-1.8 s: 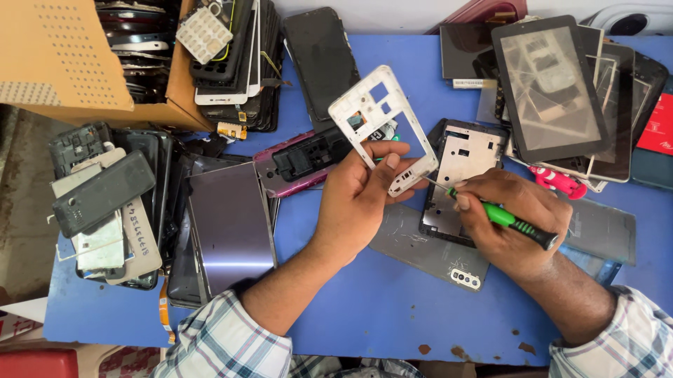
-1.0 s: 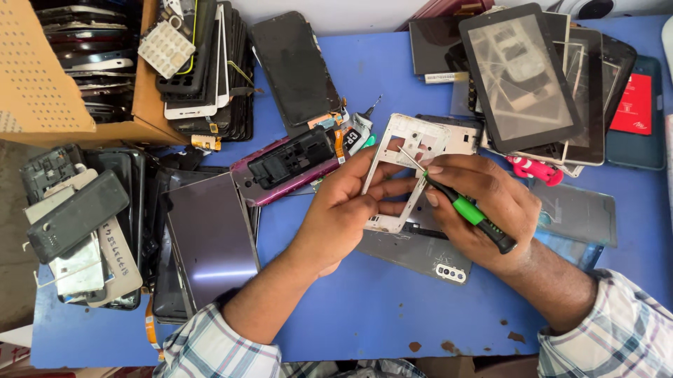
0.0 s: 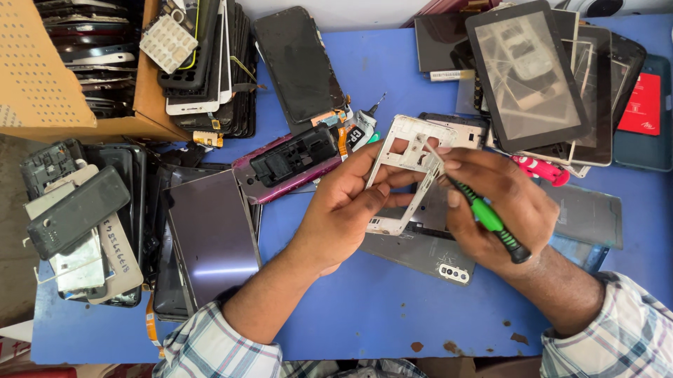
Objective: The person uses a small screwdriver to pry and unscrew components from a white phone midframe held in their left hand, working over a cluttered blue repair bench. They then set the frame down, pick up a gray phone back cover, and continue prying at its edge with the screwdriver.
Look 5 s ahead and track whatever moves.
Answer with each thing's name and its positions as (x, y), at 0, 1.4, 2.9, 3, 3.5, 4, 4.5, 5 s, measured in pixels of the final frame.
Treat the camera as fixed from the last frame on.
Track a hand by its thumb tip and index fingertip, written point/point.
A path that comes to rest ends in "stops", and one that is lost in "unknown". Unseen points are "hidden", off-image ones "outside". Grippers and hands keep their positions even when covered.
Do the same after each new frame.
white phone midframe: (403, 174) (391, 194) (385, 192) stops
green and black screwdriver: (482, 209) (463, 224) (450, 220) (452, 222) (449, 223) (447, 227) (446, 224) (462, 218)
left hand: (390, 183)/(408, 141) (390, 176)/(404, 164) (385, 172)/(398, 159) (384, 172)/(398, 160) (386, 171)/(399, 158) (387, 173)/(396, 164) stops
right hand: (454, 181)/(458, 164) (434, 198)/(432, 182) (429, 197)/(423, 180) (429, 199)/(424, 181) (427, 198)/(421, 182) (423, 204)/(418, 186) (424, 201)/(421, 187) (431, 195)/(427, 181)

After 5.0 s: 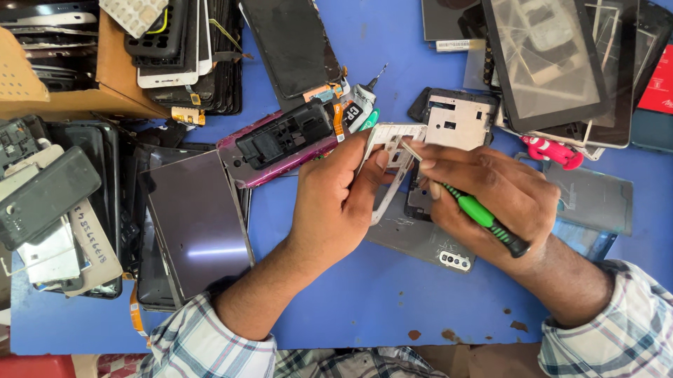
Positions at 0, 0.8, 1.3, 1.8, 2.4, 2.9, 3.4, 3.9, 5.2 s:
green and black screwdriver: (470, 206) (446, 216) (464, 210) (442, 228) (466, 207) (464, 213) (466, 218) (497, 185) (484, 196)
left hand: (384, 153)/(392, 145) (385, 155)/(388, 149) (385, 153)/(386, 154) (385, 157)/(384, 159) (386, 159)/(392, 139) (384, 155)/(388, 152) (386, 161)/(392, 142) (386, 162)/(392, 141) (388, 156)/(396, 148)
right hand: (435, 179)/(433, 164) (422, 181)/(416, 169) (429, 180)/(422, 168) (421, 184)/(413, 174) (433, 178)/(431, 162) (432, 178)/(431, 167) (432, 179)/(434, 170) (455, 175)/(447, 161) (438, 180)/(438, 167)

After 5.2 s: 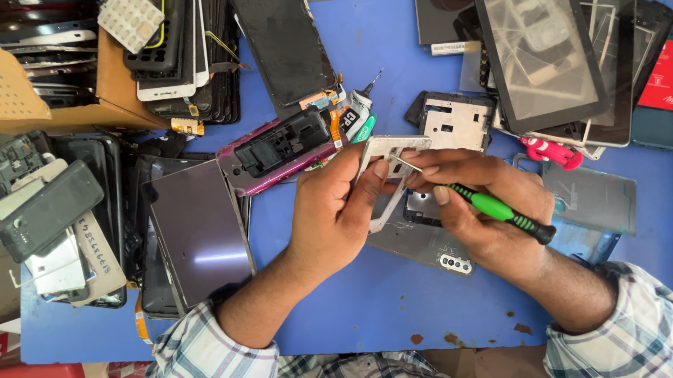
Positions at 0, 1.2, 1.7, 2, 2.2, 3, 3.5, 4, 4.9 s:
green and black screwdriver: (483, 202) (458, 227) (456, 228) (455, 228) (455, 230) (471, 228) (468, 225) (486, 217) (517, 191)
left hand: (385, 163)/(394, 155) (385, 167)/(396, 152) (385, 166)/(399, 152) (383, 167)/(393, 151) (383, 169)/(390, 151) (386, 169)/(392, 156) (387, 172)/(393, 153) (387, 175)/(395, 149) (393, 177)/(399, 157)
right hand: (436, 186)/(436, 173) (426, 191)/(427, 185) (423, 185)/(417, 181) (425, 183)/(420, 180) (426, 185)/(422, 183) (434, 194)/(432, 187) (434, 190)/(429, 181) (435, 192)/(439, 180) (467, 178)/(456, 174)

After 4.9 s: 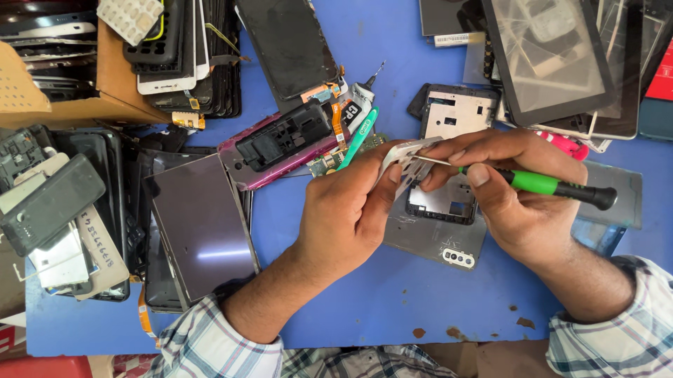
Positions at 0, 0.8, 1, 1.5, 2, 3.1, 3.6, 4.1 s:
white phone midframe: (404, 169) (422, 176) (408, 173) (404, 176) (408, 168) (410, 168) (369, 168) (369, 165)
green and black screwdriver: (523, 181) (531, 135) (536, 130) (532, 198) (508, 225) (529, 152) (520, 153) (531, 144)
left hand: (397, 168)/(403, 148) (399, 190)/(417, 169) (397, 177)/(404, 156) (396, 171)/(404, 147) (397, 177)/(411, 147) (395, 176)/(401, 157) (362, 140)/(377, 128) (368, 145)/(370, 137)
right hand: (472, 168)/(460, 164) (497, 130)/(469, 164) (511, 126)/(473, 163) (479, 188)/(476, 166) (446, 187)/(457, 173) (505, 152)/(466, 163) (474, 133)/(469, 132) (482, 124)/(472, 127)

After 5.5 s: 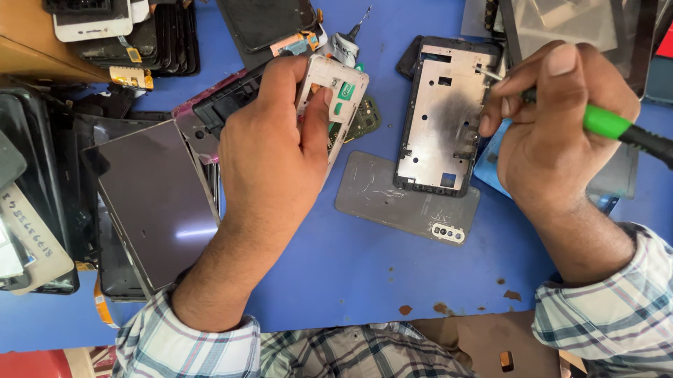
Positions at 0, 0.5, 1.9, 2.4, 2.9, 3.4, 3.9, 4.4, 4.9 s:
white phone midframe: (325, 118) (316, 111) (324, 130) (328, 142) stops
green and black screwdriver: (594, 118) (537, 127) (518, 138) (511, 140) (467, 134) (484, 143) (476, 140) (505, 130) (487, 137)
gray and light blue phone back cover: (406, 198) (406, 198) (406, 198) (414, 207) (408, 236) (423, 219) (393, 141) (410, 107) (424, 118)
left hand: (324, 90)/(307, 68) (318, 93)/(286, 66) (376, 228)/(371, 171) (371, 237)/(382, 168) (355, 255)/(377, 189) (374, 221)/(383, 174) (352, 106)/(341, 68) (344, 88)/(353, 85) (363, 110)/(372, 95)
right hand: (577, 67)/(508, 96) (507, 89)/(497, 53) (487, 90)/(476, 78) (477, 93)/(466, 82) (429, 106)/(422, 100) (435, 107)/(428, 96) (417, 131)/(424, 97) (444, 101)/(465, 68) (430, 119)/(469, 89)

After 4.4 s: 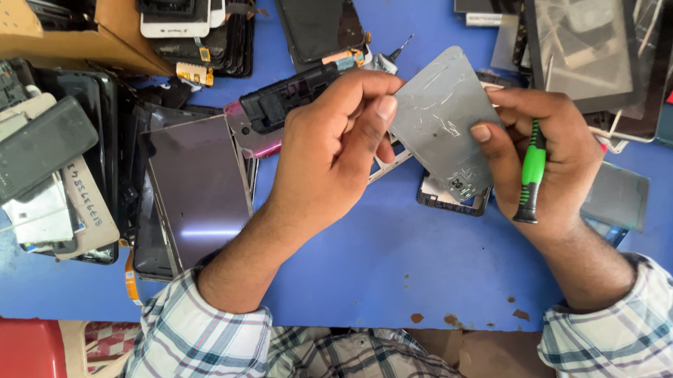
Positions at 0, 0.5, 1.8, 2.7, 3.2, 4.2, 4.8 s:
green and black screwdriver: (535, 155) (517, 161) (524, 150) (495, 171) (491, 171) (548, 138) (489, 175)
gray and light blue phone back cover: (447, 126) (460, 137) (458, 120) (417, 132) (413, 129) (443, 92) (423, 119)
left hand: (396, 102)/(402, 100) (410, 123)/(417, 111) (416, 126)/(407, 91) (440, 159)/(378, 59) (413, 123)/(360, 60) (342, 91)/(363, 61) (428, 157)/(379, 45)
right hand: (479, 124)/(502, 97) (464, 139)/(502, 115) (482, 126)/(488, 121) (455, 174)/(444, 122) (459, 175)/(431, 139) (522, 106)/(431, 101) (440, 191)/(441, 134)

